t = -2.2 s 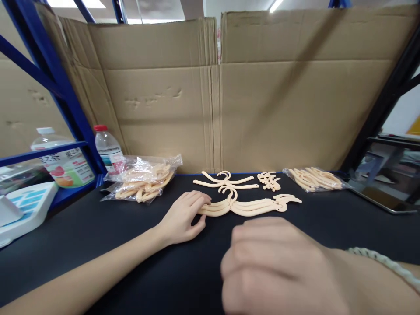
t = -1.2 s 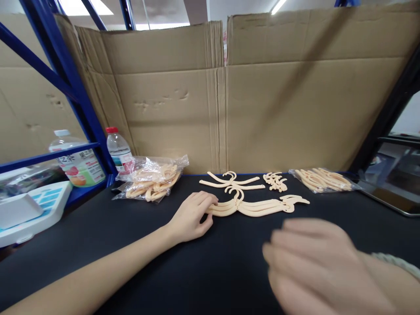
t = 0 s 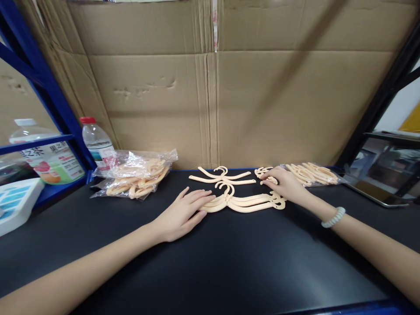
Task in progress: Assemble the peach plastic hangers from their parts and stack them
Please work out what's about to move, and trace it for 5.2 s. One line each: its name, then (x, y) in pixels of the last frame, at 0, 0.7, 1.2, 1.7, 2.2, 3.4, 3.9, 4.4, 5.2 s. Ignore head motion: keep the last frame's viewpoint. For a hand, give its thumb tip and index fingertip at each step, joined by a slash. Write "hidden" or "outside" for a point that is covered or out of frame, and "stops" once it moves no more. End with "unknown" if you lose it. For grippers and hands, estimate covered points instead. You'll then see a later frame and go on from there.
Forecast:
peach plastic hanger: (223, 179) (222, 180) (229, 169) (225, 172) (222, 177) (223, 178) (223, 178) (223, 178) (224, 181)
peach hanger end piece: hidden hidden hidden hidden hidden (279, 162) (266, 163) (270, 165) (266, 178)
left hand: (204, 212)/(216, 200) (202, 203)/(208, 195) (198, 200)/(204, 193) (197, 194)/(200, 181) (196, 195)/(202, 193) (199, 196)/(204, 192) stops
right hand: (264, 180)/(260, 180) (252, 183)/(251, 186) (261, 177)/(266, 178) (261, 183)/(268, 182) (263, 181)/(260, 181) (281, 162)/(278, 161) (271, 171)/(273, 163) (265, 181)/(268, 180) (264, 190)/(269, 191)

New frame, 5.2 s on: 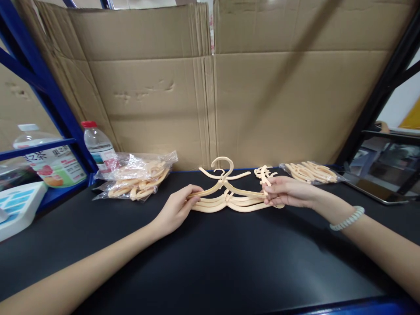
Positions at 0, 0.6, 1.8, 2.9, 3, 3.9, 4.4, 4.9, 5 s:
peach plastic hanger: (223, 181) (224, 182) (223, 196) (226, 193) stops
peach hanger end piece: (264, 178) (267, 175) (283, 179) (278, 188) (278, 187) hidden hidden hidden hidden
left hand: (200, 197)/(203, 195) (200, 197)/(204, 196) (195, 204)/(192, 208) (198, 210)/(195, 214) (199, 210)/(196, 214) (207, 215)/(206, 221) (207, 215)/(209, 219) stops
right hand: (263, 189)/(268, 190) (259, 190)/(267, 188) (281, 179)/(277, 180) (281, 197)/(283, 197) (281, 197)/(283, 197) (263, 207)/(266, 208) (264, 205)/(266, 207) stops

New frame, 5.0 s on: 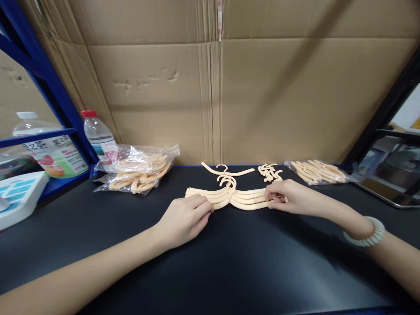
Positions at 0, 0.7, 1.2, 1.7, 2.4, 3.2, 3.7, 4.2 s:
peach plastic hanger: (224, 172) (224, 172) (224, 172) (223, 173) (240, 156) (225, 175) (226, 175) (222, 172)
left hand: (207, 211)/(210, 215) (214, 232)/(212, 239) (216, 236)/(206, 240) (211, 253)/(205, 253) (191, 191)/(196, 176) (196, 194)/(199, 199) stops
right hand: (271, 204)/(272, 205) (279, 174)/(281, 178) (266, 172)/(262, 173) (249, 172)/(245, 174) (268, 171)/(273, 173) (279, 174)/(276, 174) (269, 174)/(265, 176) (285, 158)/(280, 161)

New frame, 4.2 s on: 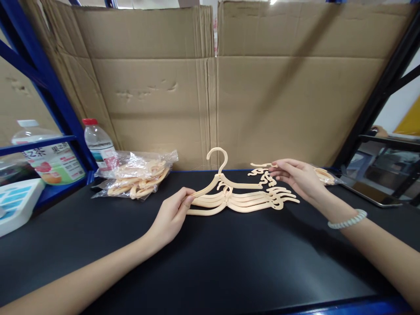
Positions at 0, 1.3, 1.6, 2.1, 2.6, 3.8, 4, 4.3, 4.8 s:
peach plastic hanger: (220, 176) (223, 181) (226, 184) (220, 176) (229, 191) (230, 192) (230, 191) (232, 189) (235, 187)
peach plastic hanger: (227, 204) (227, 204) (227, 204) (227, 204) (227, 204) (232, 210) (232, 210) (234, 207) (237, 204)
peach plastic hanger: (228, 199) (228, 199) (228, 199) (228, 199) (228, 199) (232, 205) (232, 204) (233, 202) (236, 199)
peach plastic hanger: (228, 195) (228, 195) (228, 195) (228, 195) (228, 195) (231, 200) (231, 199) (233, 197) (237, 195)
peach hanger end piece: (264, 165) (267, 176) (268, 176) (272, 172) (285, 174) (278, 187) (277, 189) (278, 189) (282, 188)
left hand: (195, 196)/(196, 201) (194, 197)/(198, 200) (194, 198)/(198, 199) (198, 201)/(199, 199) (196, 203)/(196, 205) (207, 227)/(216, 214) (214, 241)/(219, 210) (215, 233)/(217, 204) (205, 214)/(202, 192)
right hand: (277, 162)/(273, 165) (261, 185)/(263, 189) (260, 189)/(266, 190) (260, 184)/(266, 184) (282, 175)/(280, 176) (257, 193)/(251, 181) (240, 225)/(238, 195) (244, 213)/(238, 194) (247, 209)/(240, 191)

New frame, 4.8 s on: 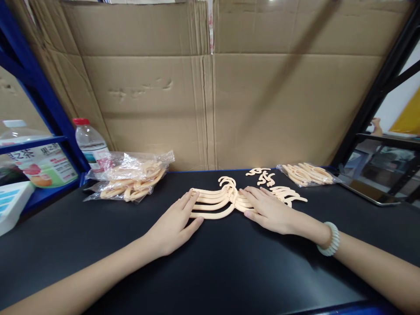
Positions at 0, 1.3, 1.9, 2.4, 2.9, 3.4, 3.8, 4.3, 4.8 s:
peach plastic hanger: (233, 192) (225, 180) stops
peach plastic hanger: (232, 188) (224, 177) stops
peach plastic hanger: (234, 206) (231, 200) (231, 200) (231, 200) (231, 200) (231, 200) (231, 200) (231, 200) (221, 191)
peach plastic hanger: (234, 200) (225, 186) stops
peach plastic hanger: (234, 196) (226, 183) stops
peach hanger end piece: hidden hidden (267, 180) (266, 180) (270, 175) (230, 194) (197, 207) (183, 201) (170, 198)
left hand: (201, 217)/(198, 194) (215, 262)/(236, 255) (215, 263)/(235, 257) (215, 258)/(231, 241) (214, 257)/(232, 241) (221, 230)/(222, 209) (212, 211)/(211, 221) (199, 204)/(198, 209) (193, 199)/(190, 203)
right hand: (245, 211)/(237, 192) (273, 174)/(269, 174) (267, 182)/(265, 184) (267, 182)/(264, 185) (271, 172)/(270, 174) (243, 195)/(239, 192) (234, 216)/(228, 209) (232, 198)/(232, 183) (242, 196)/(240, 195)

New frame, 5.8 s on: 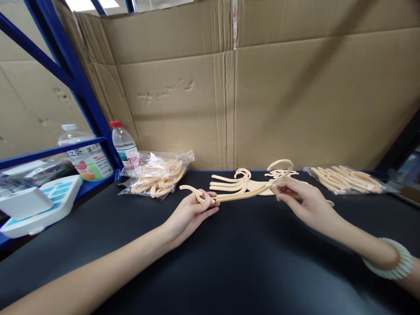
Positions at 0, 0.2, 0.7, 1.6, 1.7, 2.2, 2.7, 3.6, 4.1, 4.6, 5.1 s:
peach plastic hanger: (271, 185) (274, 189) (274, 190) (273, 197) (273, 200) (270, 196) (268, 182) (260, 211) (258, 207) stops
peach hanger end piece: (198, 194) (200, 195) (201, 195) (199, 195) (198, 195) (195, 195) (194, 198) (196, 220) stops
left hand: (214, 199)/(209, 201) (215, 201)/(209, 203) (215, 205)/(209, 207) (218, 205)/(207, 204) (216, 205)/(205, 203) (215, 207)/(204, 204) (211, 200)/(211, 199) (249, 286)/(254, 247) (245, 273)/(257, 249) (245, 282)/(269, 266) (245, 281)/(268, 266)
right hand: (278, 193)/(275, 193) (279, 195)/(274, 197) (279, 195)/(275, 196) (281, 200)/(272, 203) (281, 203)/(271, 204) (278, 205)/(270, 203) (276, 195)/(269, 191) (275, 220)/(270, 222) (270, 214)/(263, 214) (295, 175)/(290, 177) (286, 176)/(284, 177)

